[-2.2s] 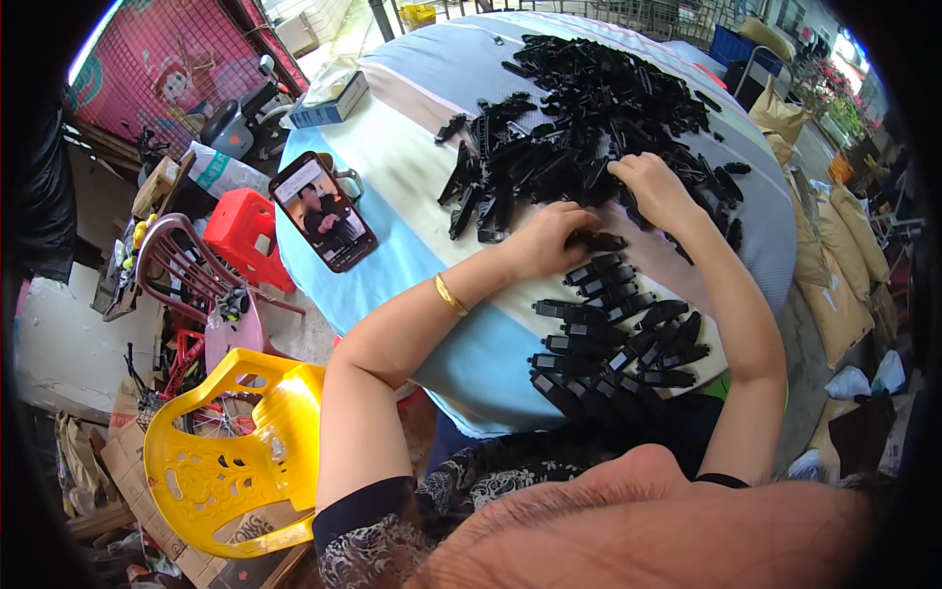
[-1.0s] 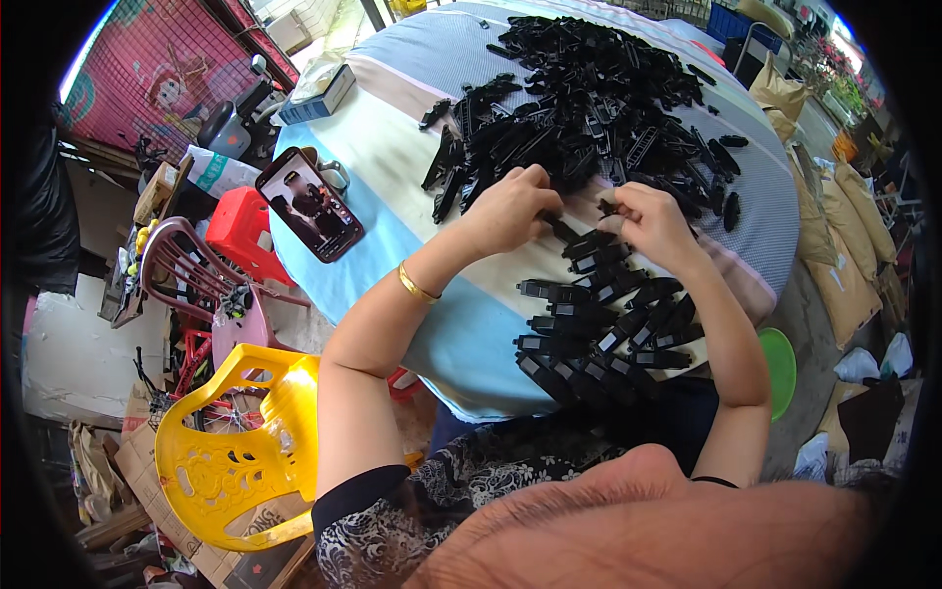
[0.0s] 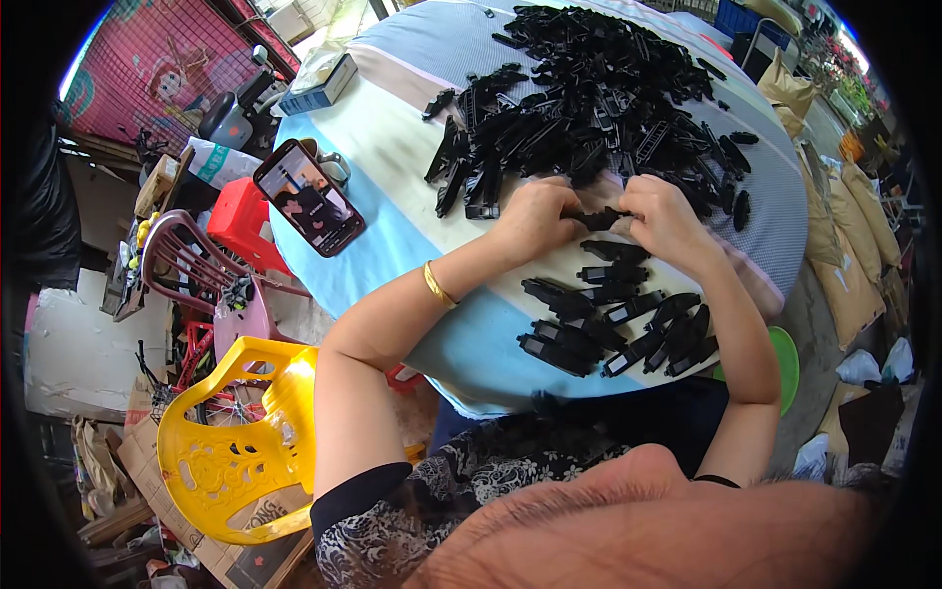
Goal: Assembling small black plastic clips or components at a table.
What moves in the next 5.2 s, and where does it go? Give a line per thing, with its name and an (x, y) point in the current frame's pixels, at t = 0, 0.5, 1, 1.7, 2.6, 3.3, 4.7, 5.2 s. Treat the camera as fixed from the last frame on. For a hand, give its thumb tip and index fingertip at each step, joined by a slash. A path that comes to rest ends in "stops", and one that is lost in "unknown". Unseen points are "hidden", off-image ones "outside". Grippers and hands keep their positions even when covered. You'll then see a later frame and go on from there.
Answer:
batch of assembled black clips: (615, 312) (621, 314) (658, 392) hidden hidden hidden hidden hidden
black plastic clip: (596, 219) (611, 237) hidden hidden hidden hidden hidden hidden
left hand: (574, 227)/(571, 212) (592, 252)/(586, 229) (650, 381)/(647, 339) unknown
right hand: (631, 218)/(618, 208) (621, 252)/(611, 227) (659, 328)/(657, 318) (684, 370)/(676, 375) (661, 337)/(672, 348) (678, 297)/(686, 316) (666, 288)/(678, 305) (665, 291)/(677, 310)

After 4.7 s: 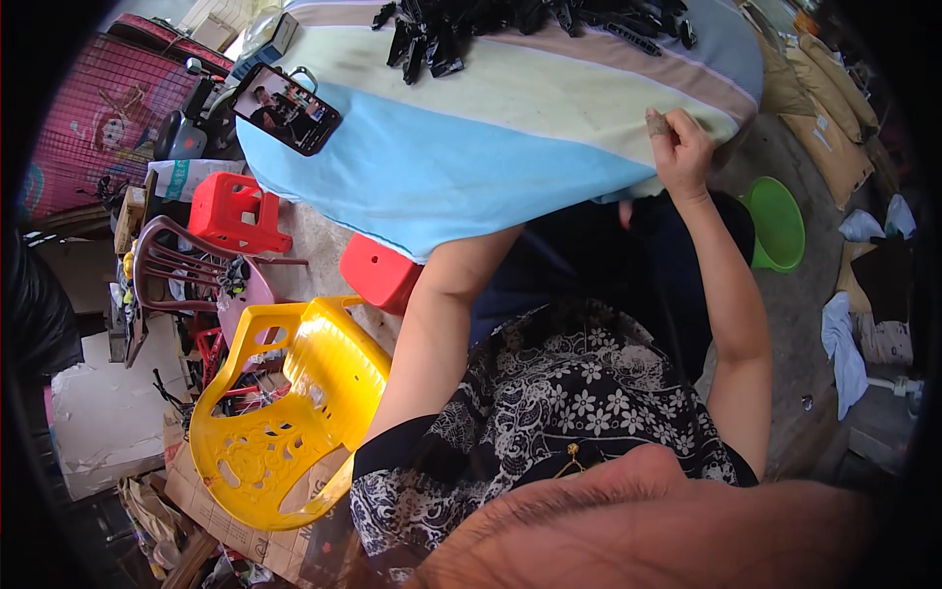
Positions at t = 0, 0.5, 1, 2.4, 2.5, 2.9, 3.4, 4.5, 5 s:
large pile of black plastic parts: (508, 18) (508, 18) (508, 18) (508, 18) (508, 18) (508, 18) (547, 40) (539, 15) outside
left hand: (506, 205)/(500, 175) (508, 200)/(504, 166) (513, 205)/(513, 172) (602, 302)/(610, 295) (589, 157)/(608, 149) outside outside outside outside
right hand: (646, 115)/(663, 131) (645, 116)/(664, 134) (646, 117)/(666, 137) (650, 122)/(630, 116) (659, 34)/(637, 43) outside outside outside outside

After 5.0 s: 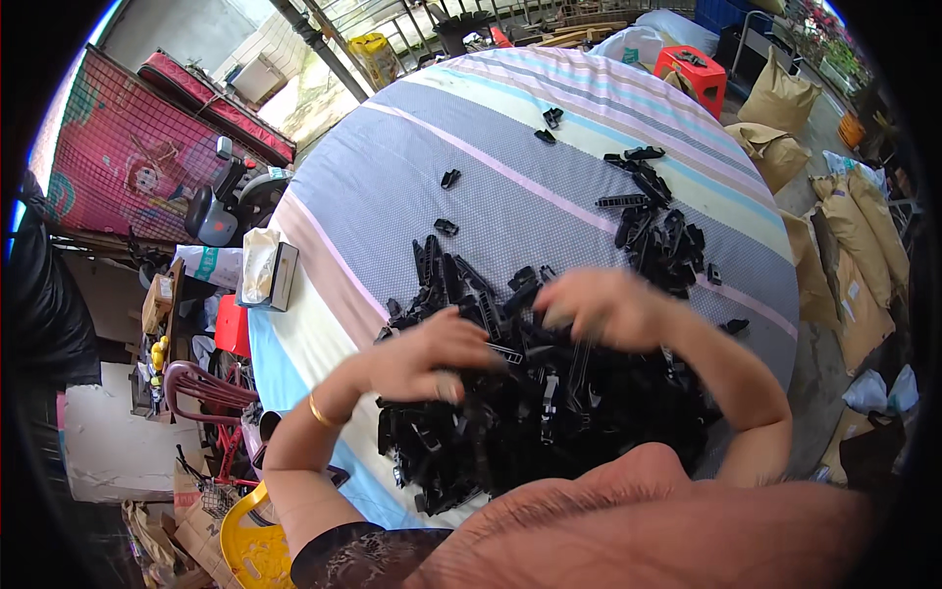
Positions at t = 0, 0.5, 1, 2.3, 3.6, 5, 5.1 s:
large pile of black plastic parts: (552, 390) (569, 371) (548, 426) (544, 444) stops
black plastic clip: hidden hidden hidden (529, 581) (557, 577) outside outside
left hand: (461, 404)/(496, 361) (506, 193)/(496, 168) (574, 325)/(585, 296) (527, 553)/(541, 538) (547, 533)/(557, 526) (545, 541)/(553, 532) (545, 541)/(554, 532)
right hand: (567, 330)/(554, 323) (621, 188)/(619, 179) (587, 343)/(580, 316) (590, 530)/(587, 512) (588, 540)/(577, 533) (594, 509)/(599, 491) (597, 513)/(601, 496)

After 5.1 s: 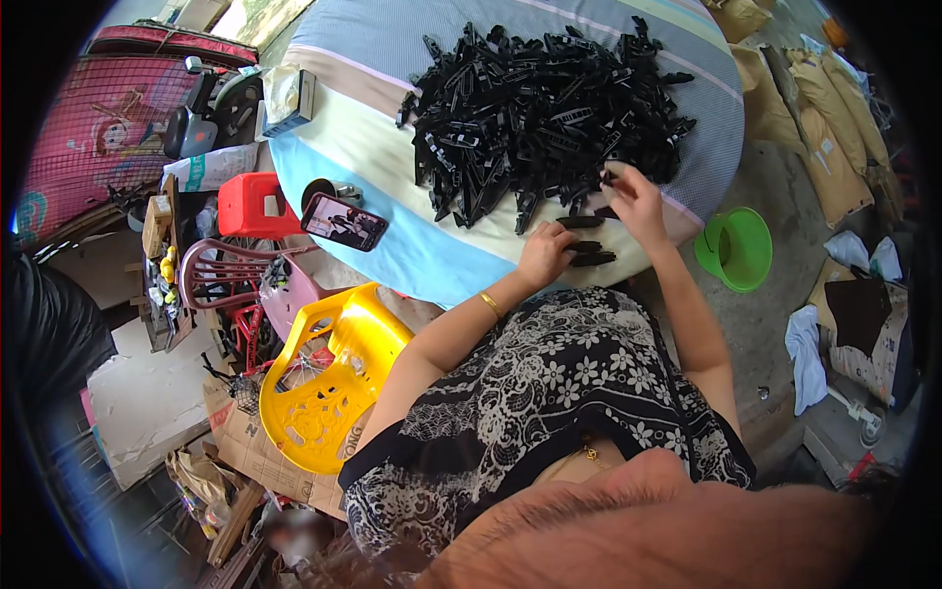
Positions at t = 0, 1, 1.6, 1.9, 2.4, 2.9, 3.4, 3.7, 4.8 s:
black plastic clip: (580, 222) (580, 222) (573, 223) (552, 236) (580, 229) (583, 234) (577, 237) (582, 260) hidden
black plastic clip: hidden (636, 215) (636, 215) (636, 215) (636, 215) (636, 215) (636, 215) (614, 209) (575, 237)
left hand: (567, 255)/(572, 242) (566, 251)/(570, 242) (559, 231)/(564, 219) (554, 250)/(548, 222) (556, 237)/(564, 223) (560, 240)/(563, 229) (560, 241)/(564, 232) (559, 258)/(567, 247) (566, 233)/(576, 211)
right hand: (602, 196)/(601, 177) (603, 253)/(602, 249) (579, 213)/(573, 208) (591, 209)/(591, 200) (596, 227)/(596, 218) (608, 241)/(603, 233) (600, 240)/(598, 231) (629, 228)/(618, 211) (617, 234)/(618, 223)

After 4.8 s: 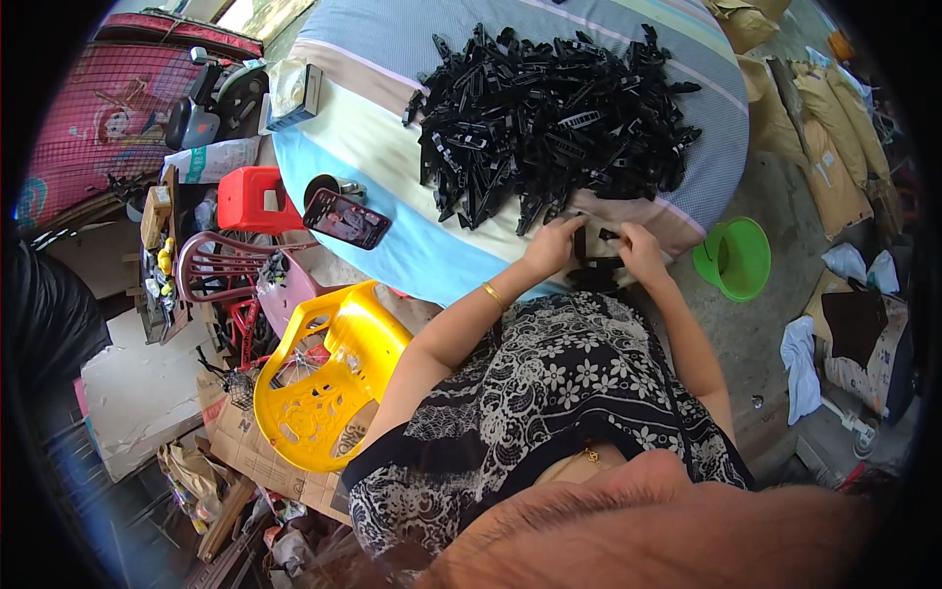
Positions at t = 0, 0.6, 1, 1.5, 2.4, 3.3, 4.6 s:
black plastic clip: hidden hidden hidden (622, 199) (585, 234) hidden hidden
black plastic clip: hidden hidden hidden hidden (611, 210) (583, 228) (582, 241)
left hand: (569, 238)/(580, 217) (559, 246)/(561, 236) (559, 255)/(561, 245) (600, 197)/(605, 183) (562, 239)/(563, 231) (582, 239)/(578, 216) (565, 245)/(570, 234)
right hand: (620, 241)/(620, 230) (601, 246)/(598, 241) (610, 230)/(605, 220) (644, 217)/(646, 204) (609, 240)/(608, 236) (595, 240)/(596, 233) (603, 247)/(595, 233)

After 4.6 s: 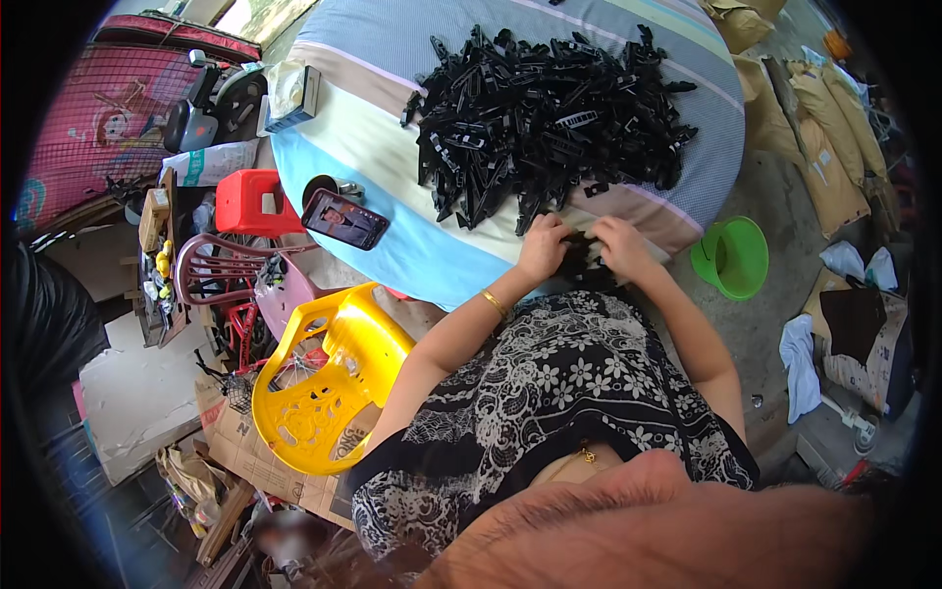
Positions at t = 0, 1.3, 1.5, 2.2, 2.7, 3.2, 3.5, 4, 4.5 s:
black plastic clip: hidden hidden hidden (538, 238) (566, 232) (553, 239) (555, 249) stops
left hand: (562, 245)/(568, 233) (561, 242)/(562, 234) (561, 243)/(562, 236) (530, 246)/(530, 219) (546, 245)/(550, 232) (537, 246)/(542, 239) (540, 251)/(541, 246) (534, 234)/(523, 223) (529, 236)/(537, 225)
right hand: (600, 246)/(593, 232) (598, 241)/(591, 232) (585, 245)/(581, 236) (572, 247)/(574, 237) (580, 238)/(570, 227) (579, 239)/(569, 232) (566, 238)/(556, 229) (571, 234)/(563, 221) (594, 236)/(585, 221)

